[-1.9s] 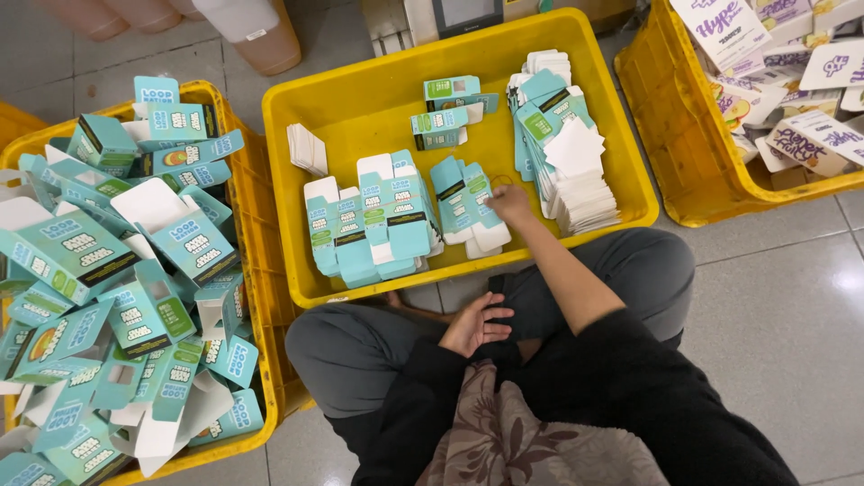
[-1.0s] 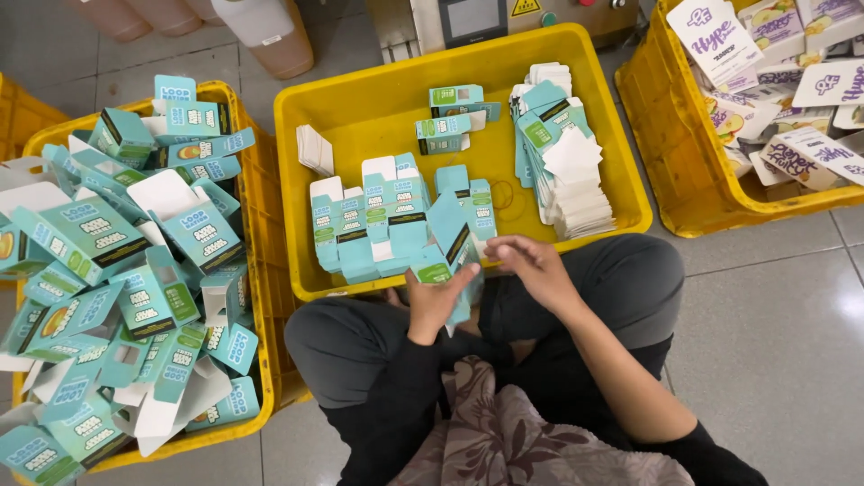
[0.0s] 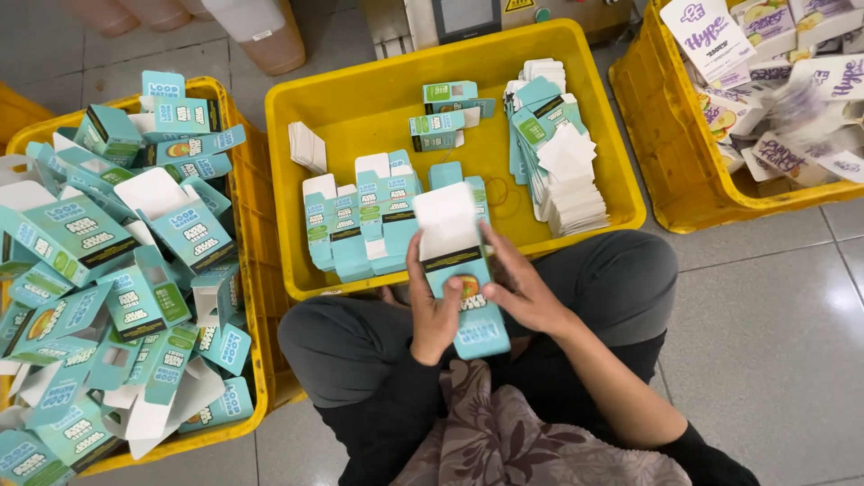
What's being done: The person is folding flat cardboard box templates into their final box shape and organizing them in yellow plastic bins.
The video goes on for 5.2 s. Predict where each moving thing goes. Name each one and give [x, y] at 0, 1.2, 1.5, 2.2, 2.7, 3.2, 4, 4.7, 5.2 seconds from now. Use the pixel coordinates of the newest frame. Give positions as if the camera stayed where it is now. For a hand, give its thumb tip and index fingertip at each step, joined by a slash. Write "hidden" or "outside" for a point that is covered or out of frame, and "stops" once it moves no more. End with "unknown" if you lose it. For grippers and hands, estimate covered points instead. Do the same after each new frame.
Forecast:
teal cardboard box: [462, 281] [469, 291] [474, 293] [476, 293] [472, 294] [471, 296] [424, 279] [395, 278] [393, 278]
white cardboard insert: [566, 153] [566, 153] [566, 153] [566, 153] [566, 153] [566, 153] [566, 153] [565, 141] [571, 131]
left hand: [459, 278]/[419, 230] [495, 306]/[437, 245] [504, 318]/[445, 240] [498, 320]/[444, 239] [494, 321]/[435, 238] [497, 324]/[427, 240] [408, 257]/[414, 258] [378, 252]/[405, 261] [376, 258]/[409, 259]
right hand: [478, 289]/[479, 224] [475, 271]/[483, 249] [486, 268]/[482, 257] [489, 259]/[472, 246] [479, 282]/[468, 250] [478, 280]/[462, 252] [519, 191]/[521, 164] [567, 157]/[554, 133] [576, 141]/[606, 98]

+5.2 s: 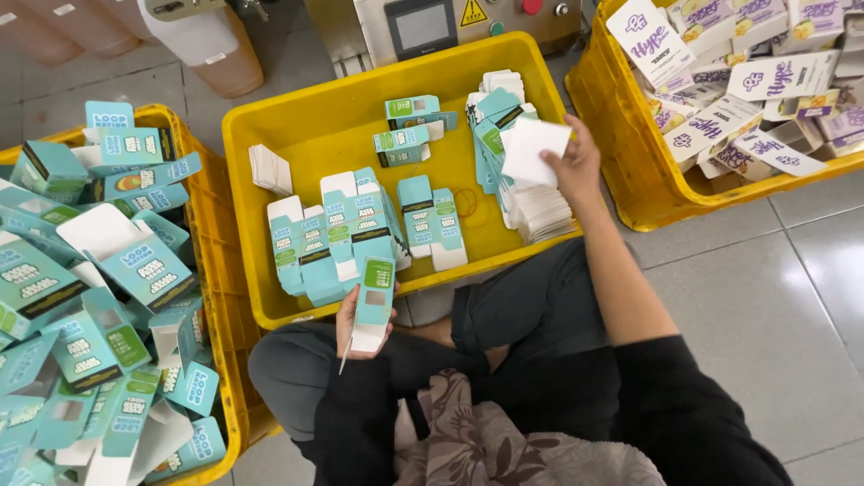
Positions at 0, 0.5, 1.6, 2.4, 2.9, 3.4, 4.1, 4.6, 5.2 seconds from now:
teal cardboard box: [373, 301] [296, 304] [298, 300] [315, 297] [349, 282] [358, 279] [356, 284] [363, 281] [369, 285]
white cardboard insert: [535, 150] [381, 240] [343, 252] [336, 255] [266, 320] [302, 301] hidden hidden hidden
left hand: [354, 281]/[388, 280] [271, 307]/[309, 267] [276, 293]/[310, 276] [290, 295]/[321, 281] [320, 281]/[350, 275] [328, 277]/[357, 274] [331, 274]/[355, 276] [341, 275]/[366, 277] [343, 276]/[372, 277]
right hand: [543, 154]/[568, 112] [408, 247]/[414, 245] [379, 257]/[366, 230] [376, 255]/[363, 235] [363, 278]/[337, 295] [372, 297]/[346, 301] [376, 296]/[379, 305] [374, 296]/[356, 287] [385, 312]/[376, 306]

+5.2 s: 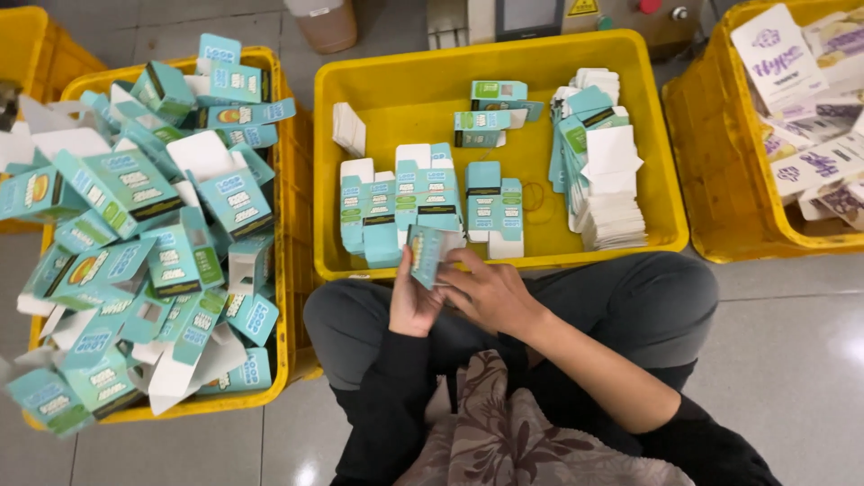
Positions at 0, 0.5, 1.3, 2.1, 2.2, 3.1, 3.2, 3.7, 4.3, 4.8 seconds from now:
teal cardboard box: [432, 257] [558, 193] [409, 116] stops
teal cardboard box: [494, 209] [494, 209] [494, 209] [514, 195] [519, 199] [501, 255] [516, 259] [516, 277] [514, 300] [506, 285]
left hand: [403, 244]/[430, 251] [510, 318]/[508, 311] [506, 310]/[504, 308] [495, 307]/[494, 299] [482, 286]/[474, 267] [517, 267]/[457, 229] [525, 295]/[473, 236] [500, 275]/[477, 228] [494, 274]/[481, 245] [525, 301]/[475, 231]
right hand: [447, 285]/[440, 278] [564, 190]/[571, 190] [511, 219]/[532, 213] [535, 200]/[539, 192] [552, 213]/[553, 204] [490, 281]/[513, 249] [519, 258]/[544, 212] [525, 258]/[515, 218] [517, 267]/[529, 266] [504, 281]/[512, 257]

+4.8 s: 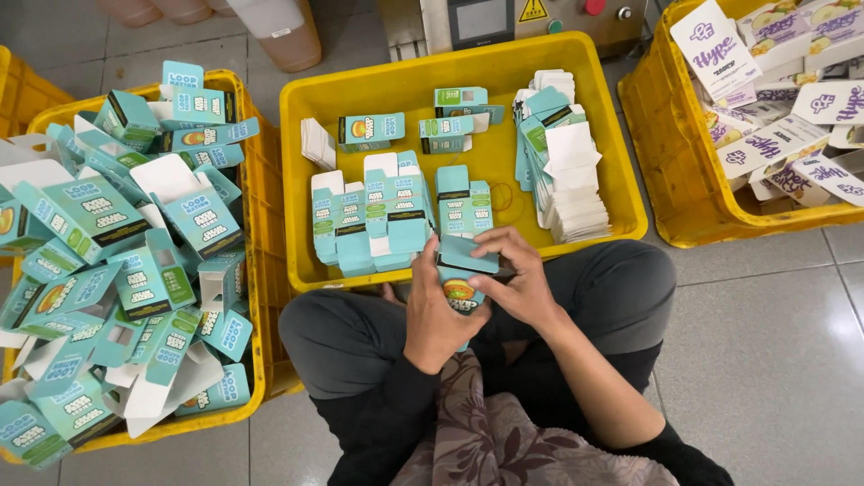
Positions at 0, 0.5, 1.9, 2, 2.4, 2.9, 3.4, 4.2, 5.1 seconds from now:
teal cardboard box: [463, 283] [468, 285] [447, 273] [425, 265] [365, 251] [369, 253] [369, 251] [416, 248] [398, 250]
white cardboard insert: [571, 146] [571, 146] [571, 146] [571, 146] [564, 138] [564, 142] [550, 138] [441, 252] [401, 272]
left hand: [489, 299]/[435, 234] [486, 305]/[445, 234] [471, 284]/[412, 217] [448, 265]/[393, 216] [340, 233]/[379, 226] [347, 235]/[383, 230] [346, 235]/[382, 229] [386, 223]/[425, 231] [371, 240]/[407, 222]
right hand: [467, 280]/[474, 257] [474, 258]/[466, 242] [477, 242]/[471, 199] [504, 199]/[511, 169] [544, 157]/[592, 131] [543, 162]/[591, 141] [542, 147]/[540, 140] [449, 272]/[437, 250] [417, 297]/[407, 286]

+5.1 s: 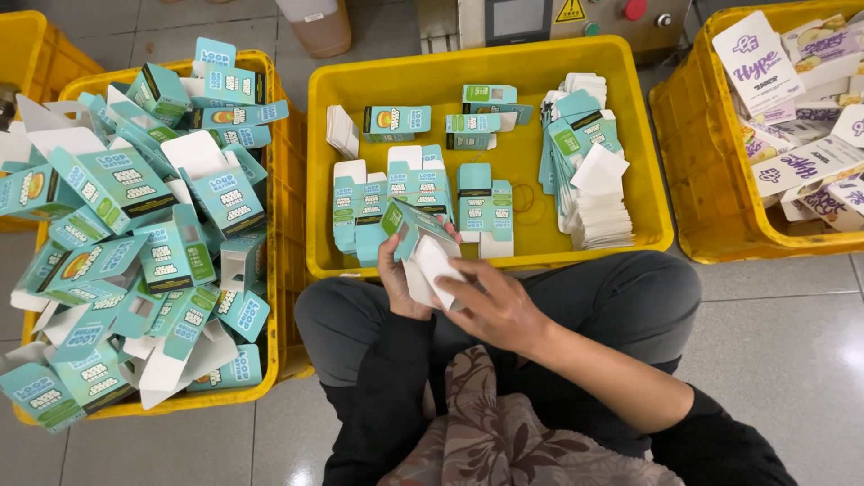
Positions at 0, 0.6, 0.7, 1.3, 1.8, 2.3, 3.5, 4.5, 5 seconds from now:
teal cardboard box: [419, 243] [435, 239] [434, 238] [440, 234] [506, 227] [404, 111] [405, 97] stops
teal cardboard box: [485, 209] [485, 209] [485, 209] [485, 209] [485, 209] [485, 209] [514, 210] [492, 276] [499, 292]
left hand: [399, 232]/[433, 216] [414, 225]/[445, 217] [414, 226]/[444, 216] [416, 220]/[442, 226] [470, 277]/[482, 277] [513, 322]/[515, 320] [498, 304]/[496, 294] [497, 274]/[480, 234] [502, 269]/[493, 238]
right hand: [445, 292]/[437, 281] [454, 253]/[447, 253] [456, 254]/[450, 256] [460, 242]/[440, 249] [520, 222]/[522, 221] [514, 126]/[510, 112] [526, 202]/[529, 202] [510, 270]/[512, 223] [513, 276]/[506, 239]

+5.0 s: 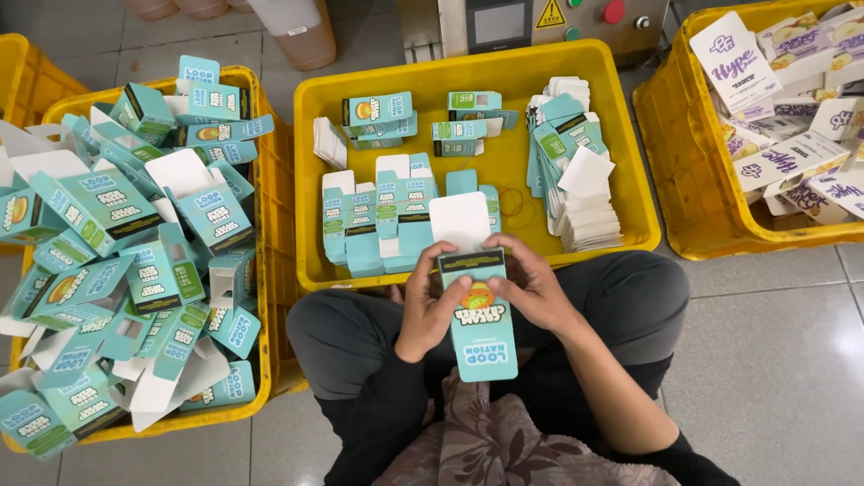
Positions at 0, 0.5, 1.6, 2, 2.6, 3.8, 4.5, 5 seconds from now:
teal cardboard box: [477, 297] [484, 309] [473, 305] [465, 302] [469, 300] [430, 288] [353, 252] [358, 252]
white cardboard insert: [586, 173] [586, 173] [586, 173] [586, 173] [586, 173] [586, 173] [579, 172] [517, 172]
left hand: [477, 274]/[467, 244] [473, 282]/[468, 271] [505, 323]/[456, 259] [492, 319]/[430, 252] [493, 324]/[421, 240] [427, 272]/[397, 243] [331, 241]/[367, 237] [337, 238]/[370, 238]
right hand: [491, 280]/[484, 244] [495, 276]/[499, 274] [479, 272]/[491, 280] [474, 290]/[476, 270] [483, 264]/[467, 255] [498, 213]/[511, 177] [588, 161]/[587, 146] [539, 176]/[541, 172]

